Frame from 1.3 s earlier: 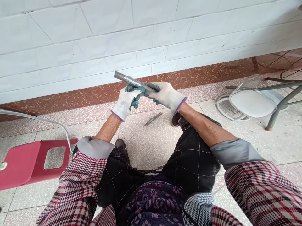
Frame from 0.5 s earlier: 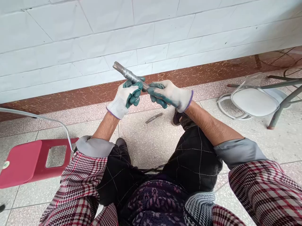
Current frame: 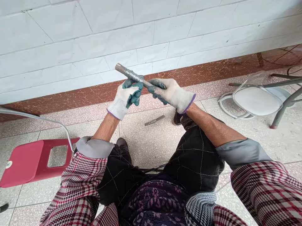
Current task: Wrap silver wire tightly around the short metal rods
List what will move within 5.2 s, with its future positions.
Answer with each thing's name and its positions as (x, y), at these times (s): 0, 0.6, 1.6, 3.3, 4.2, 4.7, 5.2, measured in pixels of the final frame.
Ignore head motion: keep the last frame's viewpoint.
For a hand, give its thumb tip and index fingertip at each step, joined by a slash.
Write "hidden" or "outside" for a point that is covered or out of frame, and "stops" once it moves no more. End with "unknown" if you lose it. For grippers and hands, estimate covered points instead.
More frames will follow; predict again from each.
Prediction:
long metal rod wrapped with silver wire: (137, 79) (142, 80) (153, 91) (153, 96) (157, 99) (160, 78) (162, 107)
short metal rod with silver wire: (154, 120) (155, 121) (156, 127) (155, 128) (152, 127) (149, 128) (144, 127)
left hand: (142, 88)/(142, 85) (146, 92)/(149, 92) (152, 109)/(154, 108) (148, 106)/(152, 107) (151, 111)/(154, 110) (147, 105)/(151, 105) (148, 109)/(151, 107)
right hand: (148, 90)/(147, 91) (152, 89)/(150, 87) (157, 98)/(157, 98) (158, 102)/(159, 101) (163, 105)/(163, 104) (163, 89)/(162, 91) (160, 111)/(161, 111)

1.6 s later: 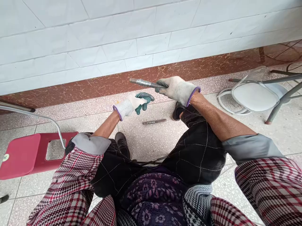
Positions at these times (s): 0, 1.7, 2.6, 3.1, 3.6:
long metal rod wrapped with silver wire: (152, 85) (151, 90) (156, 93) (160, 70) (161, 101)
short metal rod with silver wire: (154, 121) (153, 122) (150, 122) (147, 122) (143, 122)
right hand: (156, 92)/(156, 92) (157, 96)/(157, 95) (161, 99)/(162, 98) (163, 82)/(162, 84) (159, 105)/(160, 105)

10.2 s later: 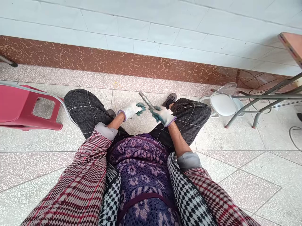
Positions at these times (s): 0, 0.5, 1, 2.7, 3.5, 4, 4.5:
long metal rod wrapped with silver wire: (149, 104) (150, 104) (143, 122) (151, 106) (149, 106) (145, 93) (140, 73)
short metal rod with silver wire: hidden (132, 117) hidden (131, 123) (132, 121) (137, 115) (145, 108)
right hand: (149, 110)/(149, 111) (150, 110)/(148, 109) (147, 118)/(147, 119) (149, 111)/(150, 111) (148, 112)/(148, 112) unknown

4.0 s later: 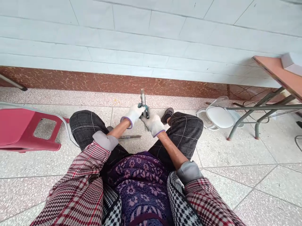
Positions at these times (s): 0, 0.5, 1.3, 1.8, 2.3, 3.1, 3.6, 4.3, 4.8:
long metal rod wrapped with silver wire: (144, 111) (138, 94) (133, 82) (136, 107) (138, 94) (139, 101) (132, 101) (138, 99) (132, 104)
short metal rod with silver wire: (137, 132) (144, 125) (146, 125) (142, 125) (146, 129) (140, 126) (144, 127) (143, 127) (138, 128)

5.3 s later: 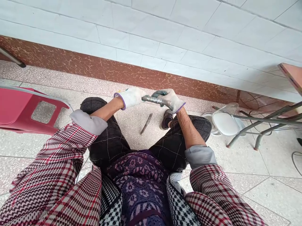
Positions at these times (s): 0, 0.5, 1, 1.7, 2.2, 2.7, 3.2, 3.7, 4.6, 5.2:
long metal rod wrapped with silver wire: (143, 99) (143, 92) (142, 103) (144, 93) (141, 86) (138, 77) (118, 58) (127, 84) (142, 67) (153, 67)
short metal rod with silver wire: (146, 124) (150, 127) (143, 125) (144, 124) (145, 124) (146, 124) (148, 122) (146, 115) (144, 116) (143, 117)
left hand: (142, 100)/(143, 101) (140, 95)/(139, 96) (137, 103)/(140, 104) (142, 95)/(141, 97) unknown
right hand: (154, 98)/(153, 99) (148, 103)/(145, 104) (155, 99)/(151, 99) (148, 103)/(145, 104) unknown

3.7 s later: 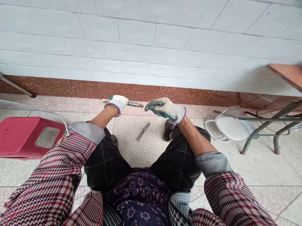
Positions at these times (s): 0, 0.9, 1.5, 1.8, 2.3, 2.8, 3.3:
long metal rod wrapped with silver wire: (124, 102) (134, 88) (145, 86) (152, 87) (150, 89) (144, 88) (143, 92)
left hand: (123, 107)/(125, 104) (138, 88)/(141, 87) (146, 88)/(147, 87) (145, 92)/(149, 91) (144, 93)/(145, 93) (145, 92)/(144, 93) (144, 93)/(143, 95)

